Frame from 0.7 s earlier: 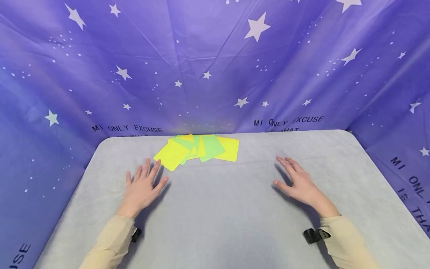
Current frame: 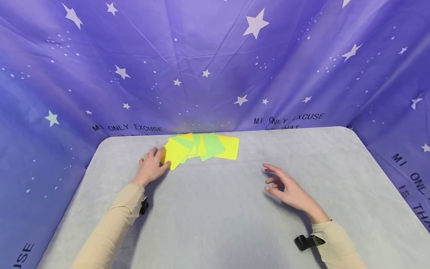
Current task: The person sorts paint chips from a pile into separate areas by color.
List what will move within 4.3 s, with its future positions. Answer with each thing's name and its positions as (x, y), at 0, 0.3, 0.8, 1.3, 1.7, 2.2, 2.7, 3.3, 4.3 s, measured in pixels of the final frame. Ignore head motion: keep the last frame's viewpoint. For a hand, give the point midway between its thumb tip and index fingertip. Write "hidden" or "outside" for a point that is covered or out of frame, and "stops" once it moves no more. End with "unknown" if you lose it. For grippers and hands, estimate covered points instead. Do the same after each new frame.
yellow paint chip: (173, 155) (174, 155) (175, 159) (188, 166) (199, 169) (227, 177) (247, 186) (269, 180) (269, 180)
left hand: (169, 156) (169, 157) (169, 161) (176, 167) (190, 171) (217, 181) (236, 190) (259, 180) (261, 180)
right hand: (269, 176) (270, 179) (269, 181) (265, 182) (263, 184) (249, 181) (259, 182) (282, 179) (281, 182)

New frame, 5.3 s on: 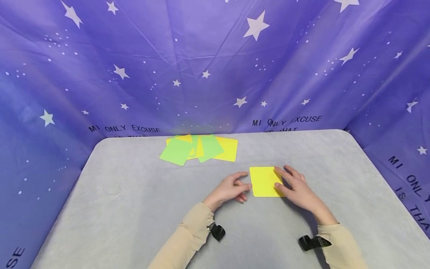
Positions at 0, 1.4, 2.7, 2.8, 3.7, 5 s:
green paint chip: (177, 152) (177, 151) (175, 156) (177, 157) (195, 167) (170, 182)
left hand: (254, 181) (168, 150) (170, 157) (171, 157) (188, 164) (163, 182)
right hand: (279, 178) (238, 172) (219, 180) (217, 179) (208, 168) (183, 185)

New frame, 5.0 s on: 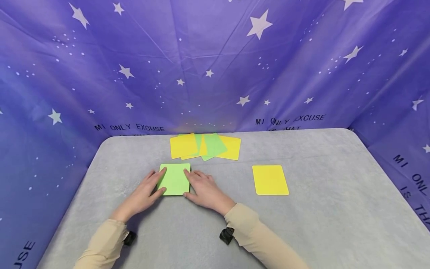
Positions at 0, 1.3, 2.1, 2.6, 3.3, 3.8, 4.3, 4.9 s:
yellow paint chip: (183, 146) (183, 146) (183, 146) (190, 147) (193, 149) (192, 150) (188, 151) (187, 156)
left hand: (167, 180) (169, 186) (174, 156) (176, 148) (179, 148) (181, 152) (178, 148) (181, 153)
right hand: (186, 183) (188, 185) (204, 180) (207, 181) (208, 183) (208, 185) (207, 184) (209, 177)

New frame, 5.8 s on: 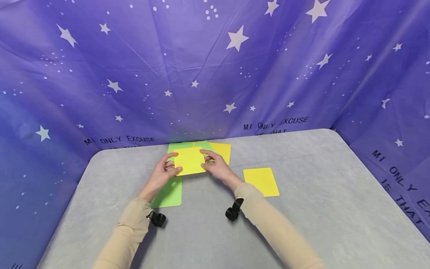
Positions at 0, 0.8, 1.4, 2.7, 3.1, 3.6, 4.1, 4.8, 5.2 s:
yellow paint chip: (189, 161) (223, 165) (245, 170) (261, 180) stops
left hand: (183, 162) (213, 166) (235, 172) (253, 183) (253, 183) (249, 183) (231, 177) (198, 168) (178, 162)
right hand: (203, 158) (239, 162) (261, 169) (277, 179) (277, 180) (276, 177) (263, 172) (232, 172) (214, 165)

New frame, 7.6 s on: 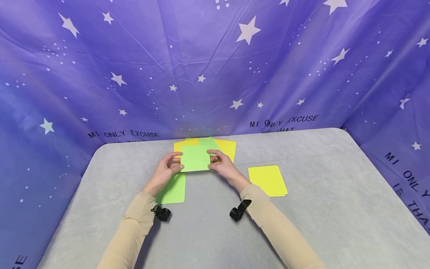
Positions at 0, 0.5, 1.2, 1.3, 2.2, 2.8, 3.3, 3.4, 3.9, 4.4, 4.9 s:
green paint chip: (196, 158) (197, 163) (191, 175) (188, 178) (171, 188) stops
left hand: (185, 161) (185, 166) (179, 178) (176, 181) (162, 192) (161, 189) (167, 179) (170, 177) (177, 164) (177, 157) (177, 156)
right hand: (210, 160) (212, 164) (206, 177) (204, 179) (187, 190) (188, 191) (192, 183) (194, 181) (204, 165) (202, 153) (200, 151)

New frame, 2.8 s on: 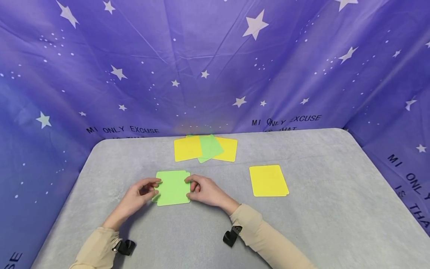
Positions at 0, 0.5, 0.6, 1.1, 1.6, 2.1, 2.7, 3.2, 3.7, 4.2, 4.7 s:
yellow paint chip: (188, 149) (188, 149) (188, 149) (188, 149) (188, 149) (190, 151) (195, 153) (201, 158) (208, 165) (217, 170) (229, 171)
left hand: (161, 187) (168, 177) (170, 175) (178, 162) (178, 155) (178, 154) (180, 153) (187, 156) (194, 162) (201, 164) (212, 167)
right hand: (189, 190) (193, 181) (195, 179) (205, 163) (203, 151) (201, 149) (206, 153) (211, 156) (218, 160) (227, 165) (238, 166)

